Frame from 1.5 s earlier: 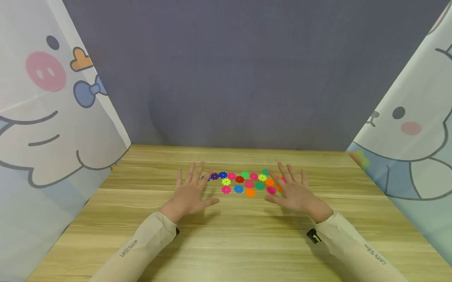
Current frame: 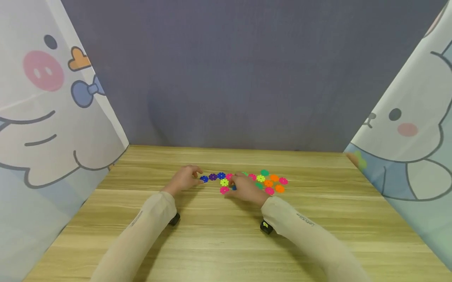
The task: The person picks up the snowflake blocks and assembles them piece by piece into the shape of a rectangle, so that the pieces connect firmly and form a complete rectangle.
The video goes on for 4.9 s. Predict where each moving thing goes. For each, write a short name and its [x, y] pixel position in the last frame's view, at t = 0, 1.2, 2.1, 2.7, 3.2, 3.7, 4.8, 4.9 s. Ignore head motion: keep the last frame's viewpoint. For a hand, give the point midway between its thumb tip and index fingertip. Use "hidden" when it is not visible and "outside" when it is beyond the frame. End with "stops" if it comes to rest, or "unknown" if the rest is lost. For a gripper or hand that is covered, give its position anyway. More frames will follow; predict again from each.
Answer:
dark blue snowflake block: [204, 179] [200, 179] [205, 182] [218, 179] [222, 180] stops
pink snowflake block: [225, 190] [223, 189] [231, 188] [230, 179] stops
left hand: [200, 181] [197, 183] [203, 182] [214, 178] [218, 180] stops
right hand: [225, 195] [224, 194] [231, 189] [233, 182] stops

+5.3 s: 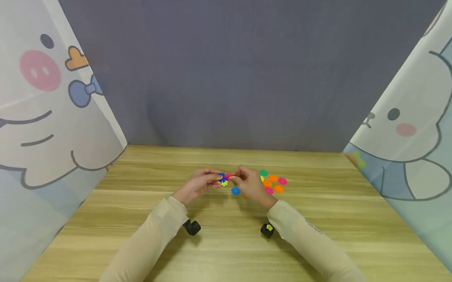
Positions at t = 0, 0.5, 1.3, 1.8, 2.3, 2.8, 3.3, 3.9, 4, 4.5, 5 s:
light blue snowflake block: [236, 191] [236, 191] [236, 191] [236, 191] [235, 190] [236, 190] [236, 190] [237, 187] [237, 186] [237, 181] [235, 179]
left hand: [221, 178] [218, 180] [216, 180] [214, 181] [211, 181] [212, 180] [210, 181] [211, 181] [211, 180] [213, 181] [216, 181]
right hand: [230, 181] [226, 181] [233, 182] [234, 189] [233, 195] [236, 195] [237, 191] [238, 187] [238, 186] [238, 181] [236, 179]

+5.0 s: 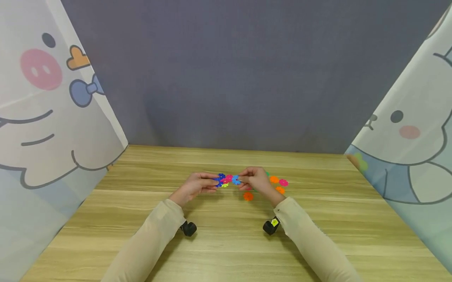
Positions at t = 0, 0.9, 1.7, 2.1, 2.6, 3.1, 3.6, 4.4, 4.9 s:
pink snowflake block: [225, 180] [225, 181] [226, 180] [226, 181] [225, 181] [224, 181] [222, 177] [218, 178] [214, 178]
light blue snowflake block: [237, 180] [232, 181] [232, 180] [231, 180] [232, 180] [231, 180] [228, 174] [223, 174] [217, 171]
right hand: [238, 180] [233, 181] [232, 180] [232, 180] [232, 180] [233, 177] [240, 177] [250, 188] [249, 198]

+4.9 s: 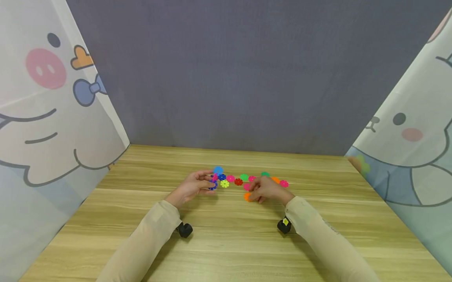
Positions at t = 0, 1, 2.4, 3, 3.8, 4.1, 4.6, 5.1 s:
pink snowflake block: [215, 178] [217, 183] [222, 186] stops
light blue snowflake block: [218, 171] [221, 177] [226, 181] [229, 182] stops
orange snowflake block: [248, 197] [249, 196] [240, 180] [237, 176] stops
left hand: [211, 180] [213, 184] [221, 186] stops
right hand: [249, 199] [251, 200] [242, 180] [238, 176] stops

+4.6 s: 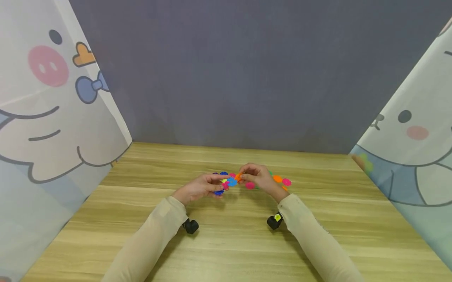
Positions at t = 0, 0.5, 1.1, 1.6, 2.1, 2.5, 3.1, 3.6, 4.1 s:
dark blue snowflake block: [219, 192] [220, 192] [219, 190] [219, 189] [219, 191] [219, 190] [220, 187] [217, 189] [208, 192]
pink snowflake block: [226, 186] [227, 185] [226, 184] [226, 183] [226, 185] [226, 185] [226, 181] [224, 185] [216, 186]
light blue snowflake block: [232, 182] [232, 181] [231, 180] [231, 179] [232, 181] [232, 181] [233, 177] [229, 181] [220, 182]
orange snowflake block: [238, 177] [238, 177] [237, 175] [238, 174] [239, 176] [237, 175] [238, 172] [235, 174] [227, 176]
left hand: [225, 185] [226, 184] [225, 183] [227, 182] [227, 183] [226, 183] [227, 180] [226, 182] [216, 184]

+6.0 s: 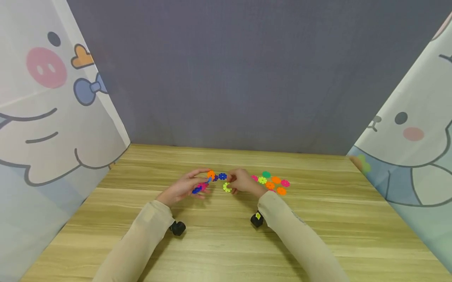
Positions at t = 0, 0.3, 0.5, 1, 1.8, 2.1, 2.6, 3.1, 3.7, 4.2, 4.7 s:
dark blue snowflake block: [196, 190] [197, 190] [197, 188] [198, 188] [201, 191] [202, 191] [202, 190] [203, 190] [201, 192] [199, 199] [193, 198]
orange snowflake block: [211, 175] [216, 176] [216, 180] [216, 179] [220, 181] [220, 182] [221, 182] [221, 182] [220, 181] [216, 183] [207, 179]
neon yellow snowflake block: [227, 187] [228, 185] [229, 183] [233, 182] [228, 179] [229, 180] [228, 180] [227, 179] [226, 178] [220, 177] [211, 173]
left hand: [207, 176] [210, 178] [211, 178] [211, 179] [216, 180] [218, 181] [218, 181] [219, 181] [218, 181] [213, 179] [203, 177]
right hand: [226, 189] [228, 186] [229, 184] [233, 183] [229, 179] [229, 180] [228, 181] [228, 179] [227, 178] [223, 175] [218, 174]

